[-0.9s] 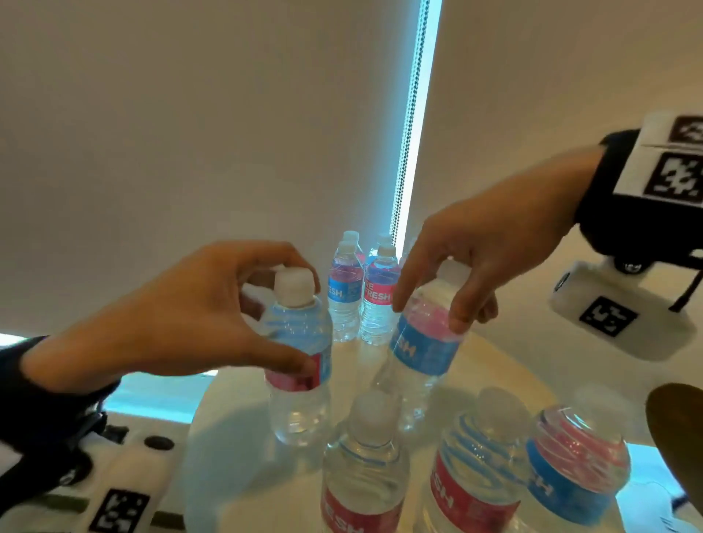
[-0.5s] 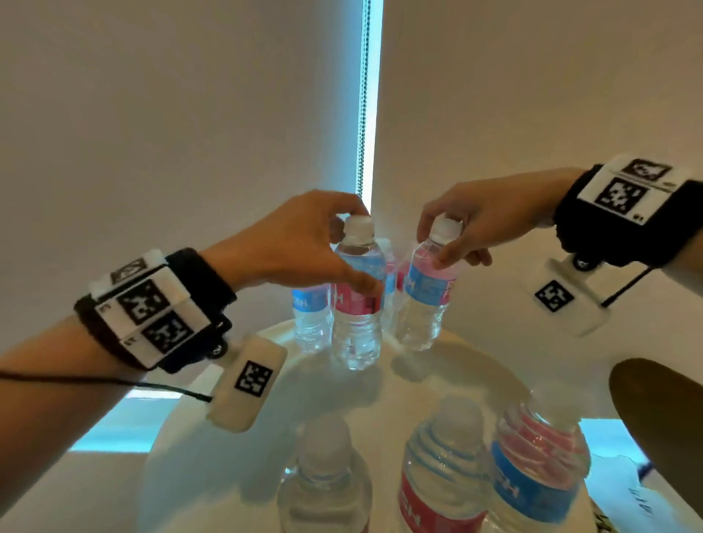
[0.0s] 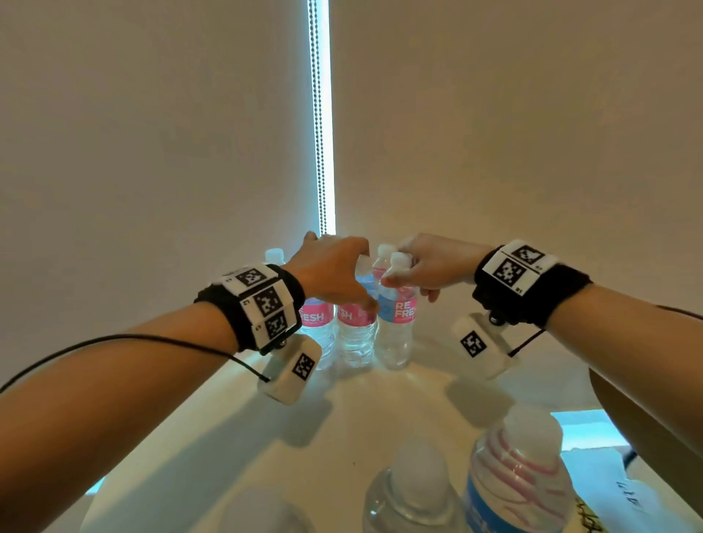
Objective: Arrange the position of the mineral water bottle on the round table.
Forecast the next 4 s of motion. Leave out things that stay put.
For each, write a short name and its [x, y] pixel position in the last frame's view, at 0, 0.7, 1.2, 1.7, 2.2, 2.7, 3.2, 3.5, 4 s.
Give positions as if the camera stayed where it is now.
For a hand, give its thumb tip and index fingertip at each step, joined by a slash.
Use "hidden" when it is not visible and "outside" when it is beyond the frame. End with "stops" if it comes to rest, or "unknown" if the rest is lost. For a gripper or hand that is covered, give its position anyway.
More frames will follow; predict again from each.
clear water bottle with pink and blue label: [356, 312] [353, 314] [355, 316] [366, 354] [366, 354] hidden hidden hidden hidden
clear water bottle with pink and blue label: [414, 503] [414, 503] [414, 503] [414, 503] outside [344, 391] [270, 351] [269, 347] [267, 341]
clear water bottle with pink and blue label: [518, 486] [518, 486] [518, 486] [518, 486] [500, 501] [416, 374] [328, 341] [314, 339] [312, 336]
left hand: [385, 307]/[368, 257] [378, 312]/[358, 261] [384, 312]/[369, 249] [337, 519]/[290, 500] [436, 524]/[479, 500] [328, 338]/[359, 317] [266, 308]/[285, 299] [263, 305]/[281, 295] [263, 300]/[280, 287]
right hand: [382, 279]/[397, 284] [374, 281]/[391, 282] [382, 273]/[405, 258] [531, 336]/[494, 303] outside/[480, 437] [406, 377]/[404, 305] [310, 326]/[320, 280] [293, 327]/[304, 280] [287, 325]/[298, 280]

